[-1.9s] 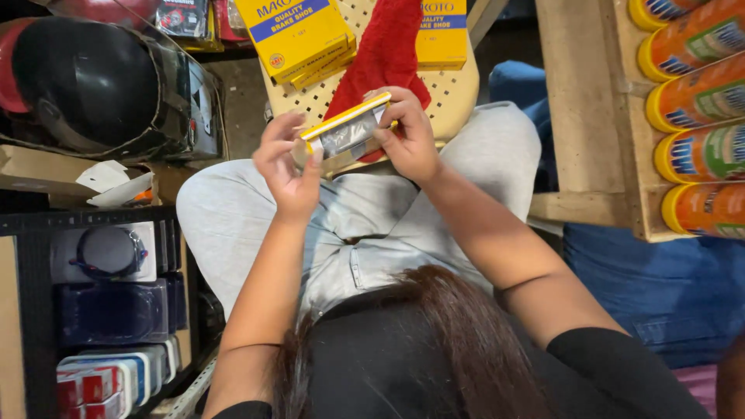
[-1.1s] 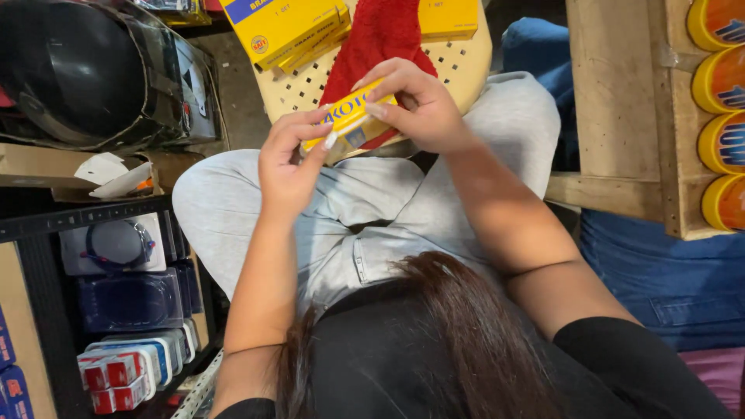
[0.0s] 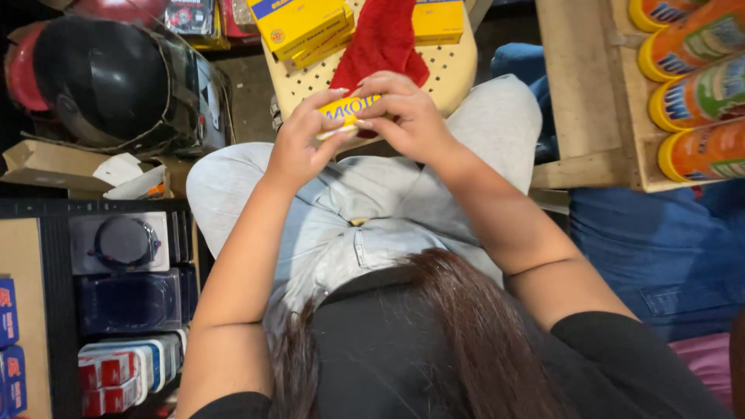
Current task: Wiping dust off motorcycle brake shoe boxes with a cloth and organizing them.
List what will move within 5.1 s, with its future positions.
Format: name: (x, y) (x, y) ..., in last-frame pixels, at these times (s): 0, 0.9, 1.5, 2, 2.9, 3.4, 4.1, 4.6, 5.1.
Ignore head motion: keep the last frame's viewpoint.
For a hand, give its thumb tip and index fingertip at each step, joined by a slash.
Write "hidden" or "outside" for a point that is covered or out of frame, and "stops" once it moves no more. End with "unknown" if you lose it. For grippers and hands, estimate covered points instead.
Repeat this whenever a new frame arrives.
left hand: (349, 138)/(336, 129) (339, 125)/(338, 117) (343, 135)/(334, 128) (345, 134)/(334, 125) (341, 125)/(325, 119) (341, 127)/(336, 111) (356, 148)/(337, 128) (350, 140)/(329, 107) (327, 113)/(326, 101)
right hand: (366, 125)/(364, 120) (362, 125)/(354, 103) (363, 139)/(354, 111) (360, 134)/(356, 112) (357, 111)/(350, 101) (361, 113)/(352, 98) (366, 140)/(358, 116) (366, 141)/(363, 106) (351, 130)/(389, 85)

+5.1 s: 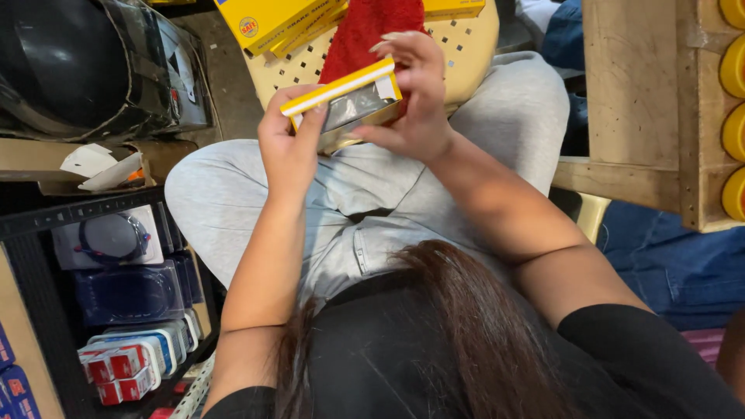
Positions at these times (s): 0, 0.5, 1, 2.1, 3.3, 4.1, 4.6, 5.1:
yellow Makoto brake shoe box: (347, 107) (342, 105) (344, 103) (361, 111) (363, 117) (362, 97) (359, 105) (357, 107)
left hand: (321, 108)/(318, 94) (314, 103)/(313, 98) (328, 112)/(314, 94) (350, 133)/(355, 112) (357, 146)/(360, 126) (355, 124)/(353, 105) (353, 137)/(342, 104) (348, 140)/(330, 109)
right hand: (348, 130)/(391, 79) (339, 137)/(345, 100) (340, 129)/(349, 97) (351, 138)/(375, 95) (359, 143)/(377, 81) (358, 130)/(370, 64) (419, 85)/(377, 39) (415, 87)/(366, 72)

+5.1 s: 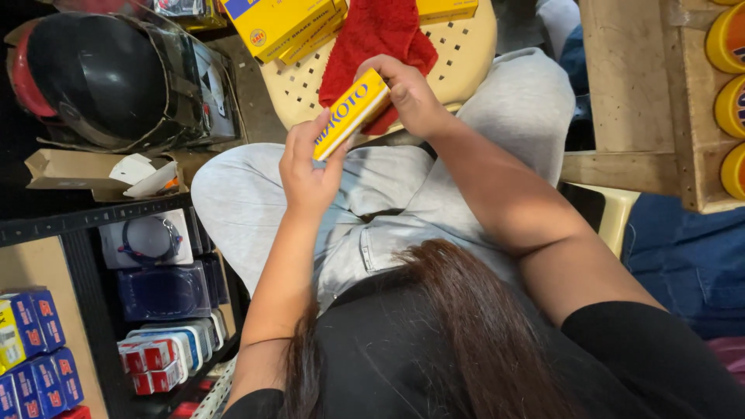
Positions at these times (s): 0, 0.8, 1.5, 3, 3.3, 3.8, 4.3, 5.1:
yellow Makoto brake shoe box: (352, 113) (331, 99) (350, 118) (340, 108) (330, 117) (333, 121) (342, 118) (335, 126)
left hand: (345, 144)/(326, 115) (330, 133)/(310, 111) (326, 154)/(303, 121) (297, 133)/(297, 113) (324, 149)/(296, 121) (308, 141)/(304, 115) (306, 134)/(307, 104) (322, 162)/(302, 119)
right hand: (402, 91)/(361, 80) (358, 96)/(355, 65) (349, 128)/(356, 104) (342, 120)/(347, 92) (319, 133)/(334, 111) (316, 146)/(343, 127) (338, 122)/(352, 103) (328, 160)/(350, 90)

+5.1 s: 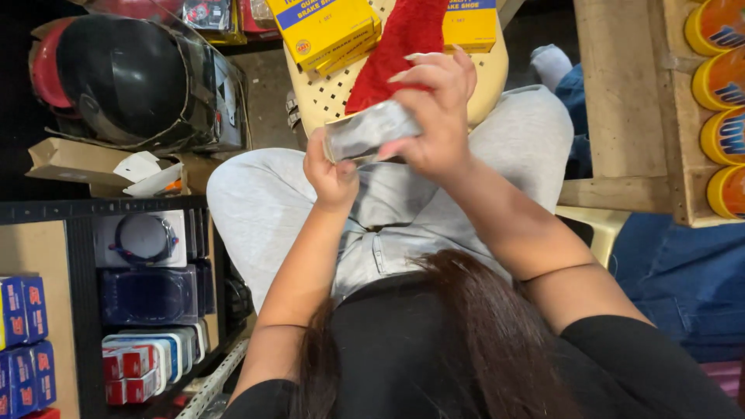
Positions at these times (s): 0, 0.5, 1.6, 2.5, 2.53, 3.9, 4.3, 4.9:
yellow Makoto brake shoe box: (370, 133) (362, 128) (363, 127) (360, 111) (361, 110) (371, 104) (366, 113) (367, 110)
left hand: (350, 166)/(332, 126) (336, 161)/(323, 127) (365, 142)/(334, 120) (339, 124)/(329, 92) (339, 124)/(325, 93) (340, 125)/(337, 119) (356, 143)/(346, 136) (357, 137)/(329, 107)
right hand: (370, 159)/(393, 99) (382, 135)/(395, 79) (377, 151)/(376, 100) (377, 129)/(393, 73) (378, 129)/(392, 73) (395, 105)/(401, 91) (398, 107)/(397, 100) (383, 123)/(390, 88)

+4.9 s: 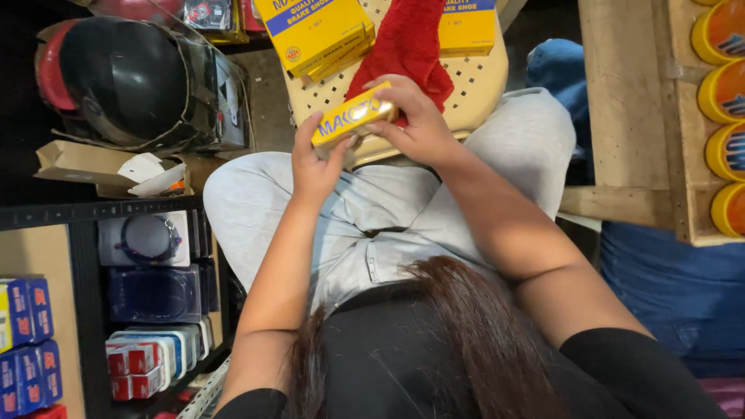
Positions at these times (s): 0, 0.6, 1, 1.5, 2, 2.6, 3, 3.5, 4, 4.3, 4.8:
yellow Makoto brake shoe box: (353, 119) (304, 99) (275, 39) (359, 152) (355, 72) (296, 5) outside stops
red cloth: (404, 51) (404, 51) (404, 51) (404, 51) (404, 51) (406, 61) (459, 37) (449, 5) outside (408, 66) (397, 137)
yellow Makoto brake shoe box: (467, 22) (467, 22) (467, 22) (467, 22) (467, 22) (467, 22) (467, 22) (448, 33) (430, 44) (383, 111) (380, 124)
left hand: (347, 144)/(318, 115) (264, 124)/(258, 108) (251, 83)/(226, 72) (326, 133)/(325, 91) (325, 106)/(286, 58) (272, 30)/outside (288, 105)/(258, 80) (339, 123)/(317, 91) (336, 125)/(313, 95) (388, 167)/(344, 100) (377, 150)/(338, 98)
right hand: (372, 130)/(376, 95) (423, 67)/(402, 56) (413, 73)/(393, 67) (381, 154)/(371, 122) (401, 116)/(379, 94) (375, 123)/(383, 85) (503, 40)/(527, 30) (395, 27)/outside (402, 14)/outside (354, 100)/(364, 64) (360, 173)/(366, 151)

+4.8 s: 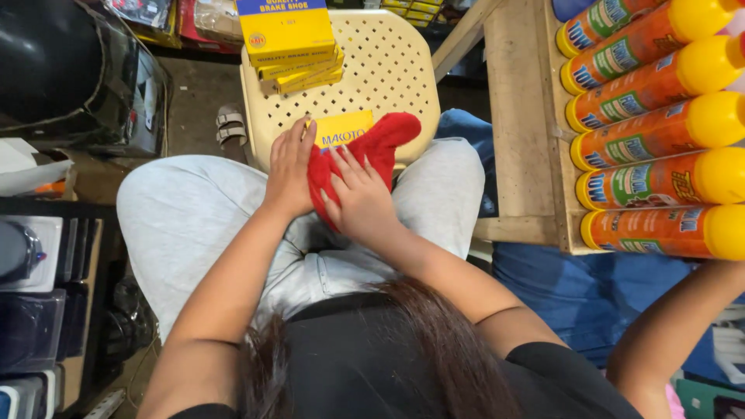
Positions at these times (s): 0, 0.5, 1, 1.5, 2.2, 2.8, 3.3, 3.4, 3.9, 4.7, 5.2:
red cloth: (361, 163) (362, 140) (368, 135) (352, 142) (382, 137) (386, 135) (373, 137) (370, 136) (361, 160) (360, 161) (353, 141)
left hand: (334, 175)/(312, 120) (338, 180)/(309, 115) (348, 185)/(306, 116) (332, 171)/(307, 117) (348, 189)/(321, 120) (349, 187)/(319, 123) (346, 190)/(318, 124) (346, 190)/(317, 123) (337, 174)/(316, 120) stops
right hand: (322, 190)/(330, 171) (321, 152)/(328, 125) (347, 137)/(355, 105) (329, 164)/(334, 139) (347, 153)/(349, 131) (352, 145)/(354, 118) (347, 146)/(351, 120) (346, 150)/(348, 123) (336, 177)/(336, 151) (335, 178)/(336, 152) (315, 161)/(322, 131)

